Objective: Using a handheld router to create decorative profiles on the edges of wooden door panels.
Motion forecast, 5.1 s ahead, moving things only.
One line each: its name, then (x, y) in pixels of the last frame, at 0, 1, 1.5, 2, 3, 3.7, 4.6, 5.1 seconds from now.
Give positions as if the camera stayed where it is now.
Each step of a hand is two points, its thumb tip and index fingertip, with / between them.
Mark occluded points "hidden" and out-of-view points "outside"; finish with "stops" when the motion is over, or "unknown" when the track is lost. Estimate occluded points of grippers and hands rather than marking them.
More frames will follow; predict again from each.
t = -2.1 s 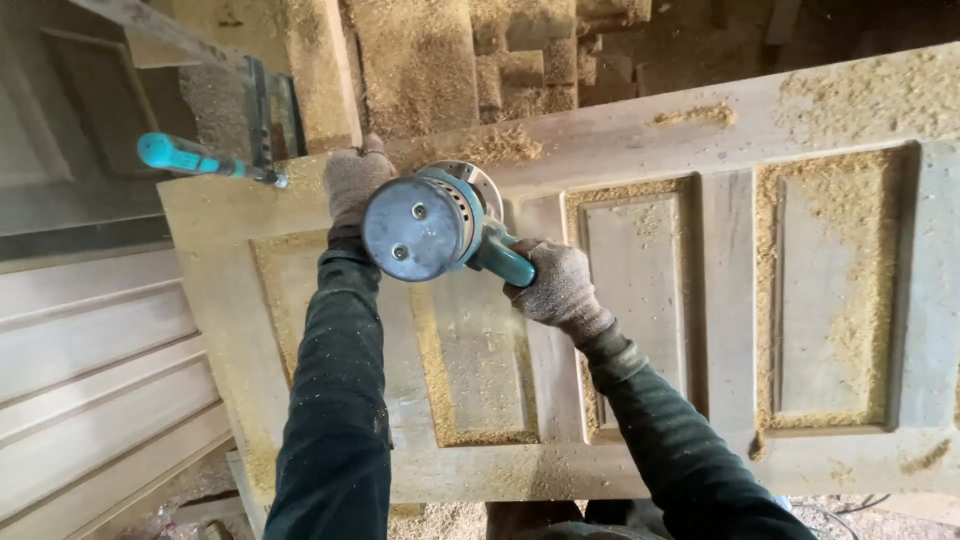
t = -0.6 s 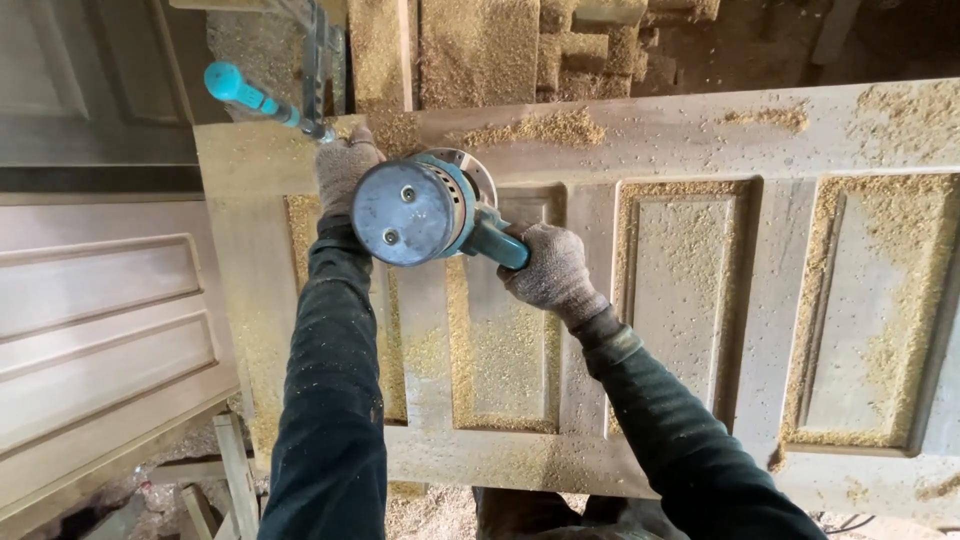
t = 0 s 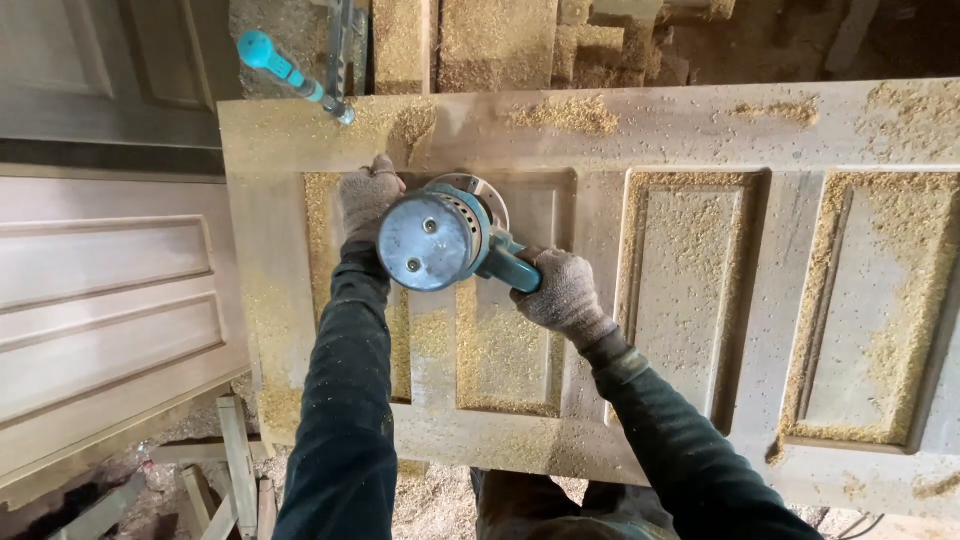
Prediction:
teal handheld router: (442, 235) (446, 331) (451, 377) (453, 399) (453, 431) (464, 440) (531, 443) (556, 446)
left hand: (382, 155)/(403, 185) (380, 258)/(401, 281) (382, 310)/(403, 330) (382, 335)/(404, 354) (383, 375)/(407, 392) (396, 379)/(420, 396) (462, 373)/(481, 390) (491, 371)/(509, 393)
right hand: (511, 293)/(512, 263) (520, 375)/(519, 341) (526, 415)/(521, 382) (528, 433)/(521, 400) (528, 456)/(518, 426) (539, 470)/(533, 438) (603, 486)/(595, 450) (626, 489)/(618, 452)

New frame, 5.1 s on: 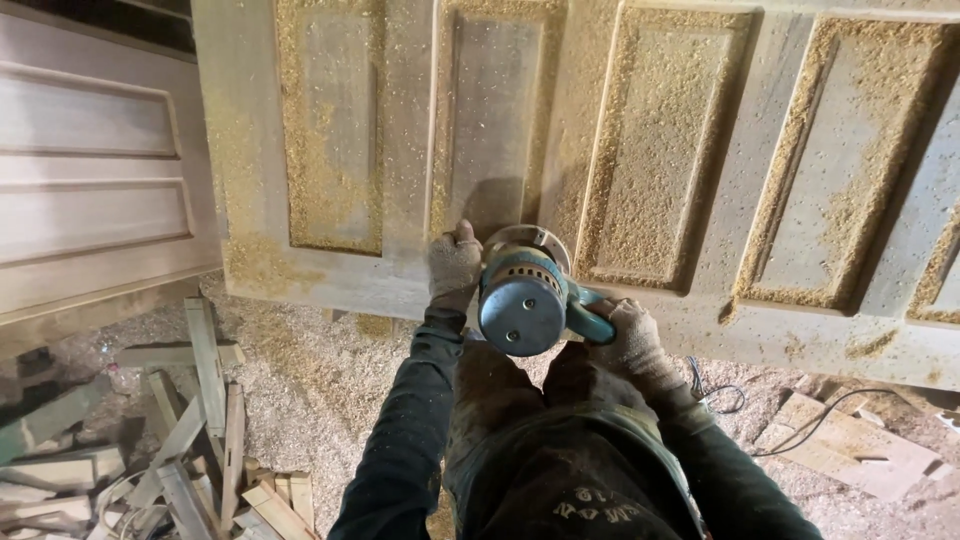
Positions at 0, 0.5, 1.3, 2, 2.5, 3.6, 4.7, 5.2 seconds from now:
teal handheld router: (523, 299) (527, 283) (539, 201) (533, 262) (532, 277) (508, 290) (416, 278) (409, 281)
left hand: (465, 221)/(481, 248) (468, 203)/(480, 234) (470, 127)/(475, 155) (466, 188)/(473, 214) (484, 206)/(491, 227) (490, 202)/(489, 227) (418, 197)/(417, 219) (423, 194)/(416, 219)
right hand: (586, 342)/(583, 308) (596, 325)/(590, 293) (612, 241)/(610, 207) (602, 302)/(596, 267) (581, 332)/(585, 302) (526, 357)/(539, 332) (426, 349)/(445, 329) (411, 348)/(429, 329)

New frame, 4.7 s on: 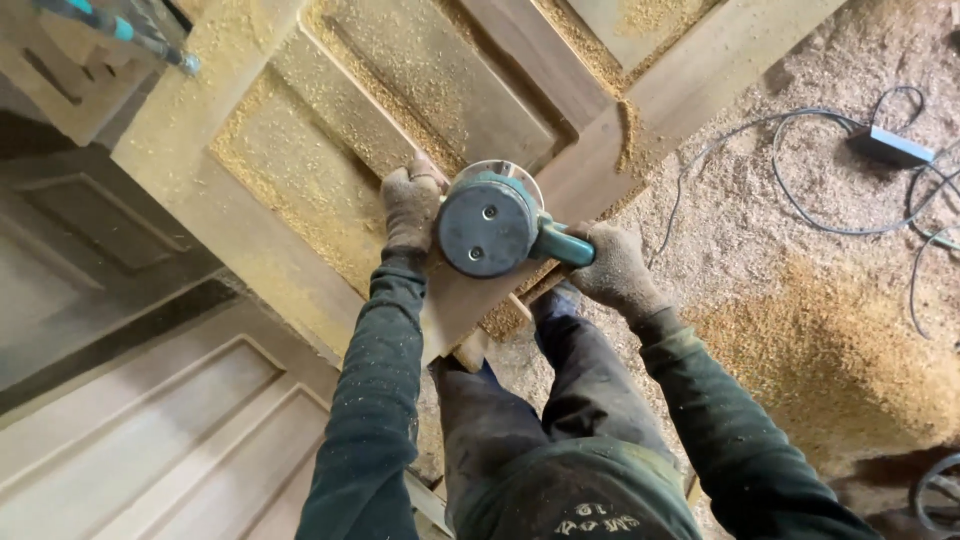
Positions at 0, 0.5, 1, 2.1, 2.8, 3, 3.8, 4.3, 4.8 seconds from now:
teal handheld router: (492, 224) (489, 231) (473, 211) (394, 123) (335, 61) (316, 41) outside outside outside
left hand: (428, 157)/(447, 181) (426, 145)/(445, 178) (406, 128)/(428, 161) (311, 52)/(344, 89) outside/(287, 33) outside/(267, 14) outside outside outside
right hand: (562, 273)/(559, 240) (548, 284)/(546, 254) (536, 265)/(533, 235) (471, 171)/(467, 140) (418, 107)/(422, 73) (408, 90)/(410, 53) (354, 7)/outside (359, 18)/(353, 0) outside

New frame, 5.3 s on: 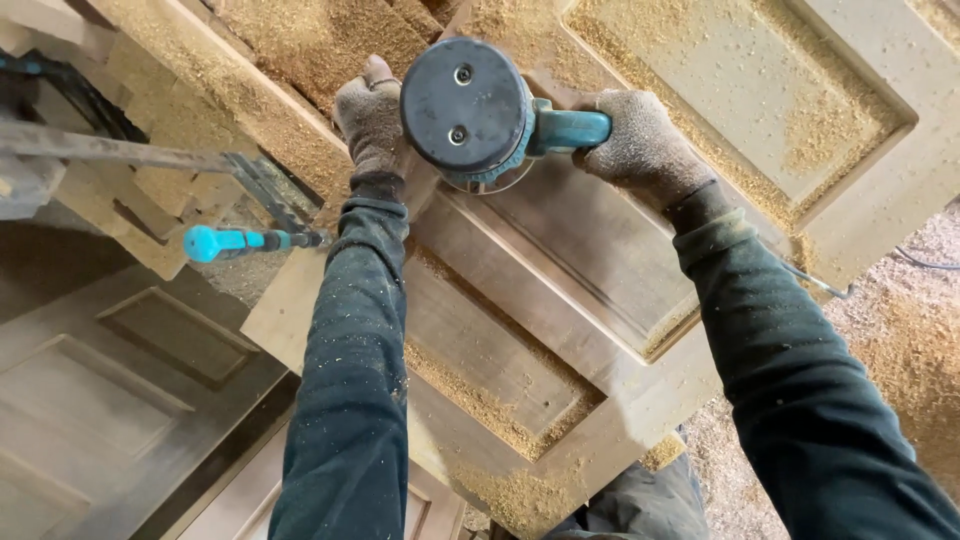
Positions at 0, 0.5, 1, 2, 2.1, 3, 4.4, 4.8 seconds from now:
teal handheld router: (471, 114) (494, 78) (512, 53) (529, 67) (537, 74) (637, 157) (745, 277) (757, 288)
left hand: (371, 55)/(396, 102) (395, 14)/(420, 58) outside/(436, 28) outside/(446, 36) outside/(459, 39) (538, 74)/(546, 107) (669, 181)/(656, 207) (694, 191)/(679, 217)
right hand: (584, 156)/(565, 140) (595, 119)/(591, 108) (615, 105)/(608, 83) (625, 123)/(627, 97) (634, 130)/(632, 105) (719, 219)/(716, 187) (815, 337)/(814, 305) (817, 347)/(821, 319)

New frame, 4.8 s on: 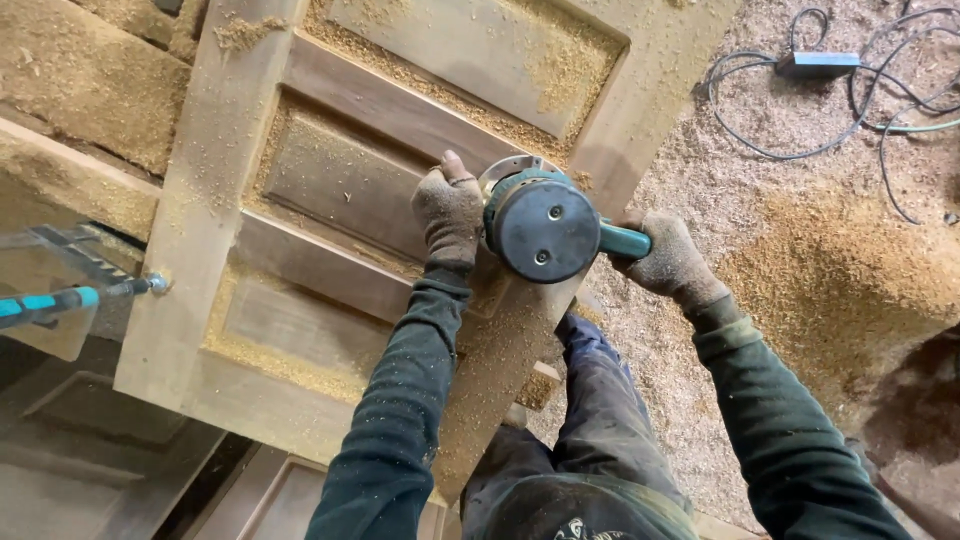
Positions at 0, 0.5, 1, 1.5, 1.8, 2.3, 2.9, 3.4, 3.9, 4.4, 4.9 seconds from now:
teal handheld router: (542, 224) (556, 224) (556, 223) (531, 255) (526, 326) (432, 470) (436, 455) (443, 419) (451, 395) (462, 383) (434, 368)
left hand: (451, 153)/(462, 178) (468, 149)/(476, 174) (476, 146)/(482, 167) (456, 178)/(475, 201) (447, 242)/(463, 273) (354, 414)/(375, 442) (373, 392)/(386, 416) (389, 349)/(397, 375) (398, 327)/(406, 350) (401, 321)/(409, 333) (361, 313)/(373, 324)
right hand: (610, 261)/(606, 236) (618, 268)/(614, 237) (615, 273)/(613, 241) (591, 305)/(591, 274) (600, 350)/(590, 330) (521, 482)/(497, 452) (510, 480)/(495, 454) (512, 457)/(507, 428) (516, 433)/(511, 403) (528, 418)/(518, 389) (510, 395)/(503, 370)

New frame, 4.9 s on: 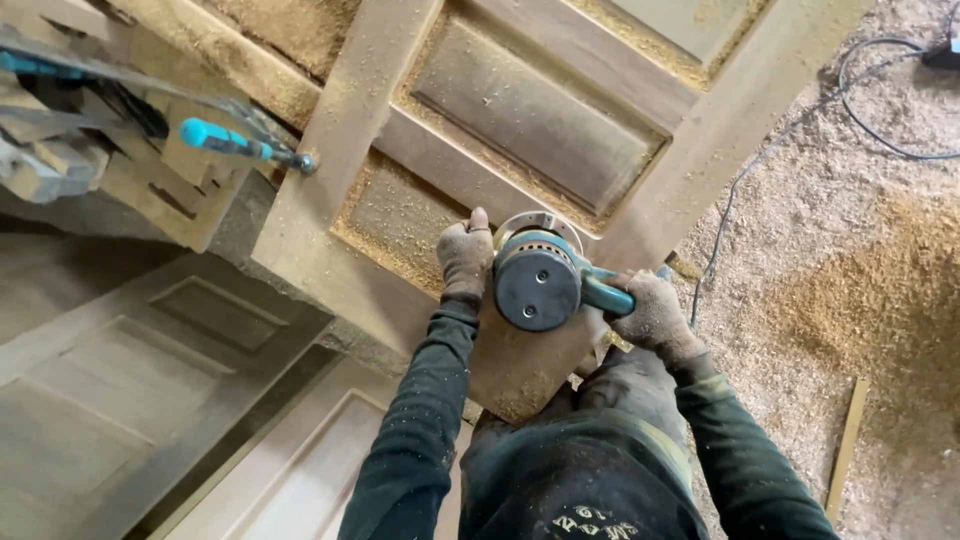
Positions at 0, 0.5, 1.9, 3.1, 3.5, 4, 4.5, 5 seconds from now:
teal handheld router: (537, 278) (488, 241) (364, 157) (363, 151) (363, 146) (365, 205) (338, 224) (335, 217)
left hand: (481, 210)/(484, 230) (419, 184)/(430, 206) (289, 143)/(318, 149) (301, 149)/(319, 153) (299, 149)/(321, 153) (295, 185)/(310, 197) (280, 209)/(295, 215) (280, 206)/(295, 212)
right hand: (607, 317)/(604, 291) (562, 275)/(553, 242) (446, 157)/(433, 133) (446, 137)/(422, 113) (442, 137)/(419, 112) (452, 198)/(431, 171) (414, 216)/(398, 193) (411, 207)/(391, 182)

